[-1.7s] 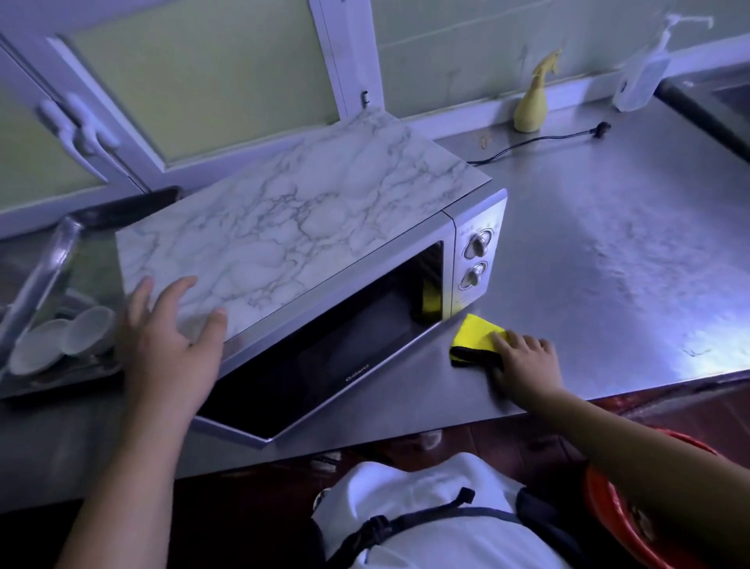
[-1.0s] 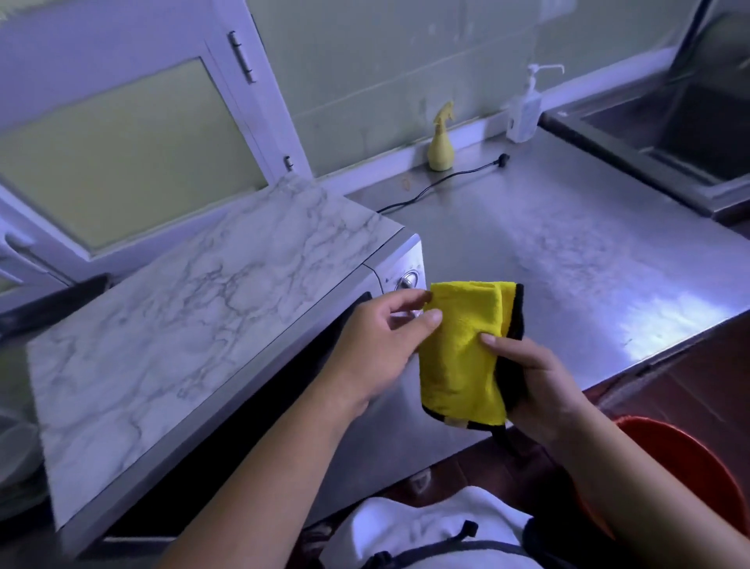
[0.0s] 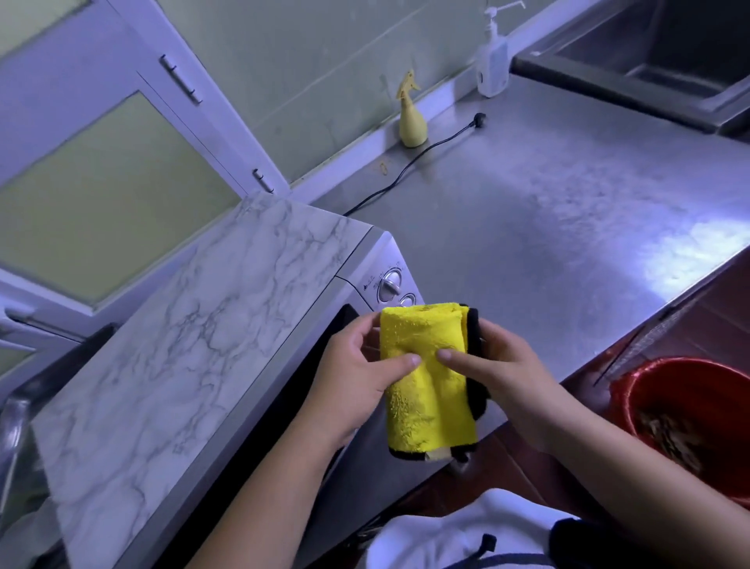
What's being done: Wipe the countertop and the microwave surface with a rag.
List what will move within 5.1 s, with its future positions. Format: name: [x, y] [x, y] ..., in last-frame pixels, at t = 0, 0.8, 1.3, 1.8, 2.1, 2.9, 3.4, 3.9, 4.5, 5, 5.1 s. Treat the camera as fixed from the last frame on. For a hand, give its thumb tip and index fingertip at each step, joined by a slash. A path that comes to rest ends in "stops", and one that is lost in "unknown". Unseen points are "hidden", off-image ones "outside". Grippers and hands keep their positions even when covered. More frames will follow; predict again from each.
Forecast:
yellow and black rag: [430, 378] [429, 363] [418, 342] [433, 315] [417, 317] [449, 388] [433, 400] [365, 287] [390, 319] [371, 315] [360, 292]
left hand: [418, 360]/[407, 313] [391, 382]/[376, 300] [409, 416]/[372, 324] [414, 376]/[392, 377] [394, 362]/[383, 322] [433, 402]/[460, 330] [365, 353]/[407, 330] [345, 221]/[352, 201] [358, 227]/[373, 215] [370, 235]/[375, 213] [372, 236]/[376, 213]
right hand: [435, 358]/[430, 330] [469, 341]/[446, 299] [474, 334]/[452, 280] [464, 299]/[474, 251] [446, 304]/[410, 332] [418, 401]/[409, 377] [403, 350]/[365, 354] [359, 297]/[376, 254] [386, 332]/[399, 305] [366, 317]/[378, 289] [348, 300]/[364, 273]

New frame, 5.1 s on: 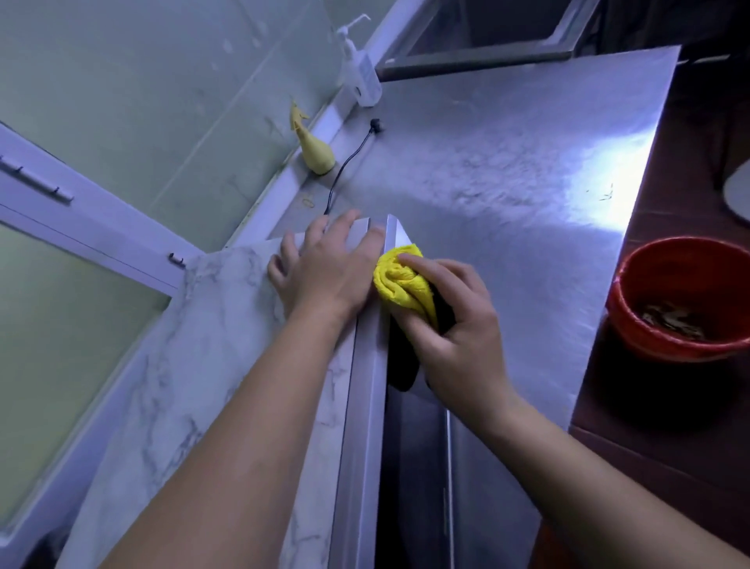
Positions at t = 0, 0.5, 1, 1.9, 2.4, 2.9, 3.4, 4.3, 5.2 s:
yellow and black rag: [407, 285] [442, 330] [434, 289] [452, 337] [430, 197] [444, 284] [413, 249] [465, 346] [461, 367]
left hand: [376, 226]/[361, 209] [376, 223]/[368, 212] [377, 222]/[359, 215] [375, 222]/[360, 216] [356, 224]/[358, 217] [346, 227]/[354, 217] stops
right hand: [397, 303]/[399, 261] [438, 345]/[434, 311] [438, 316]/[425, 267] [464, 349]/[443, 317] [432, 223]/[424, 173] [445, 294]/[437, 261] [422, 264]/[404, 224] [467, 348]/[448, 320] [467, 345]/[468, 348]

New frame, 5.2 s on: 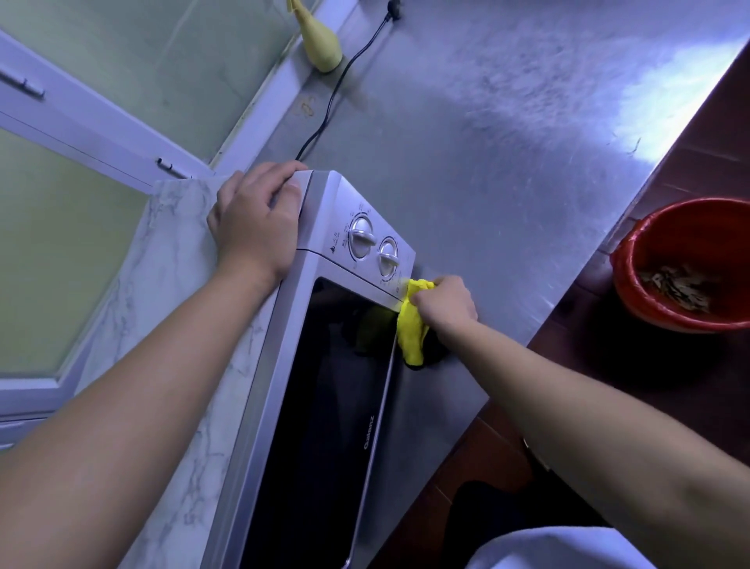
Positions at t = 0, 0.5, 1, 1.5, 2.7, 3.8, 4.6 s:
yellow and black rag: [414, 320] [392, 322] [383, 311] [410, 344] [401, 338] [384, 312] [344, 179]
right hand: [423, 301]/[425, 303] [396, 319]/[389, 297] [374, 312]/[375, 287] [410, 313]/[420, 317] [391, 330]/[388, 308] [404, 330]/[379, 297] [381, 194]/[335, 163]

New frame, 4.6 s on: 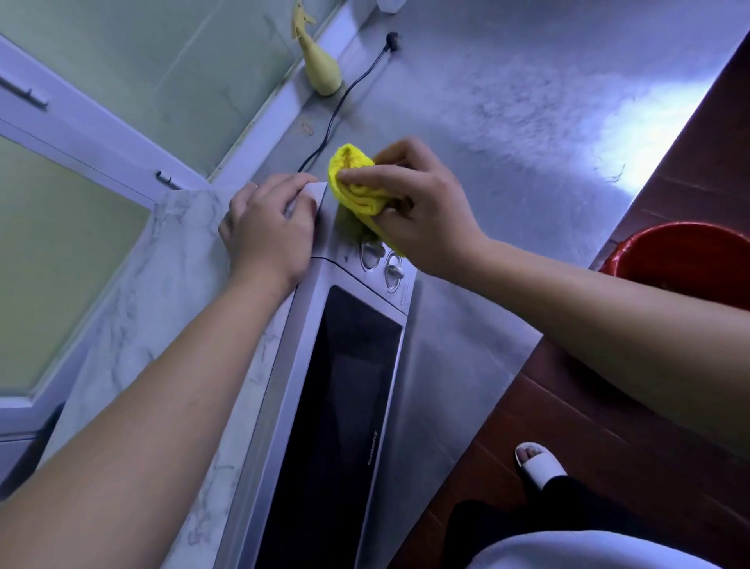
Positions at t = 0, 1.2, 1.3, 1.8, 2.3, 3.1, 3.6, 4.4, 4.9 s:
yellow and black rag: [360, 190] [386, 213] [393, 219] [360, 195] [420, 275] [390, 275] [416, 298] [415, 318] [464, 252]
left hand: [304, 189]/[314, 176] [300, 183]/[313, 174] [299, 183]/[312, 174] [300, 184]/[313, 174] [300, 185]/[311, 174] [298, 185]/[314, 175] [298, 186]/[315, 175] [300, 187]/[310, 175] [300, 251]/[306, 223]
right hand: [395, 206]/[352, 174] [407, 241]/[377, 206] [410, 248]/[383, 215] [389, 212]/[359, 180] [420, 281]/[410, 264] [400, 300]/[385, 268] [426, 284]/[414, 267] [409, 300]/[404, 283] [459, 271]/[438, 254]

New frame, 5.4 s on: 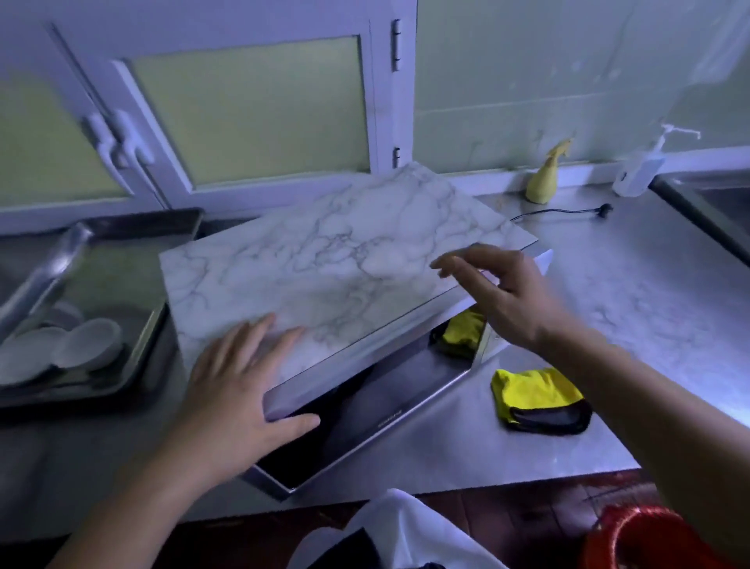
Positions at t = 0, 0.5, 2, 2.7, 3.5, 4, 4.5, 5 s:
yellow and black rag: [540, 400] [540, 400] [540, 400] [540, 400] [540, 400] [540, 400] [530, 390] [508, 422]
marble-topped microwave: [346, 305] [354, 290] [345, 297] [352, 299] [369, 249] [369, 231] [371, 229] [356, 226]
left hand: [318, 419]/[306, 326] [263, 353]/[260, 285] [215, 198]/[225, 175] [189, 390]/[207, 340] [250, 275]/[264, 271] [268, 240]/[287, 239] [270, 237]/[286, 231] [262, 242]/[267, 228]
right hand: [448, 262]/[432, 269] [406, 212]/[417, 196] [378, 251]/[426, 252] [318, 361]/[361, 329] [355, 280]/[364, 257] [356, 249]/[371, 225] [504, 411]/[525, 391] [513, 417]/[502, 402]

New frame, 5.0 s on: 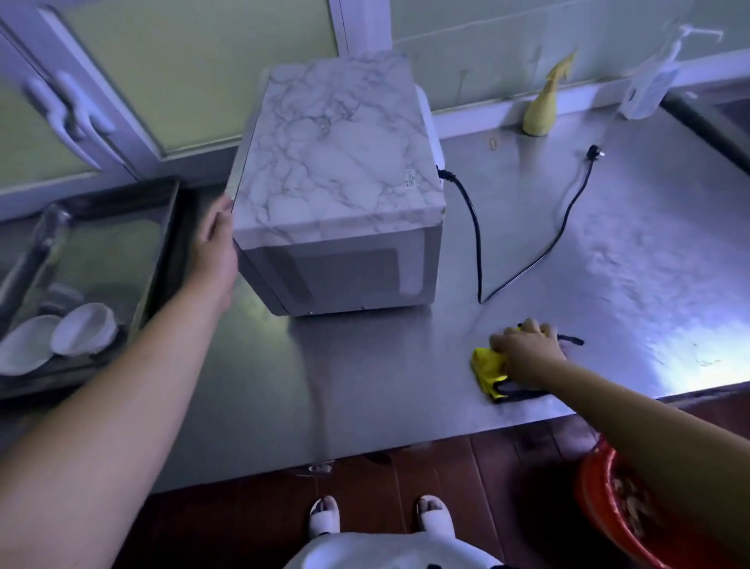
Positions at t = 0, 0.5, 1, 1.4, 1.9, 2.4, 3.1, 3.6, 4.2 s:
yellow and black rag: [504, 372] [436, 348] [431, 360] [393, 305] [406, 197] [394, 239] [367, 215] [406, 286] [329, 219]
left hand: [232, 211]/[236, 195] [432, 337]/[414, 290] [459, 297]/[465, 305] [399, 187]/[408, 158] [403, 180]/[409, 154] [402, 182]/[410, 155] [394, 181]/[409, 156] [386, 174]/[408, 154] [375, 155]/[391, 169]
right hand: [510, 365]/[499, 351] [434, 326]/[453, 303] [443, 311]/[439, 309] [442, 267]/[439, 284] [429, 211]/[461, 188] [396, 243]/[439, 256] [373, 242]/[435, 235] [420, 279]/[419, 281] [337, 242]/[390, 238]

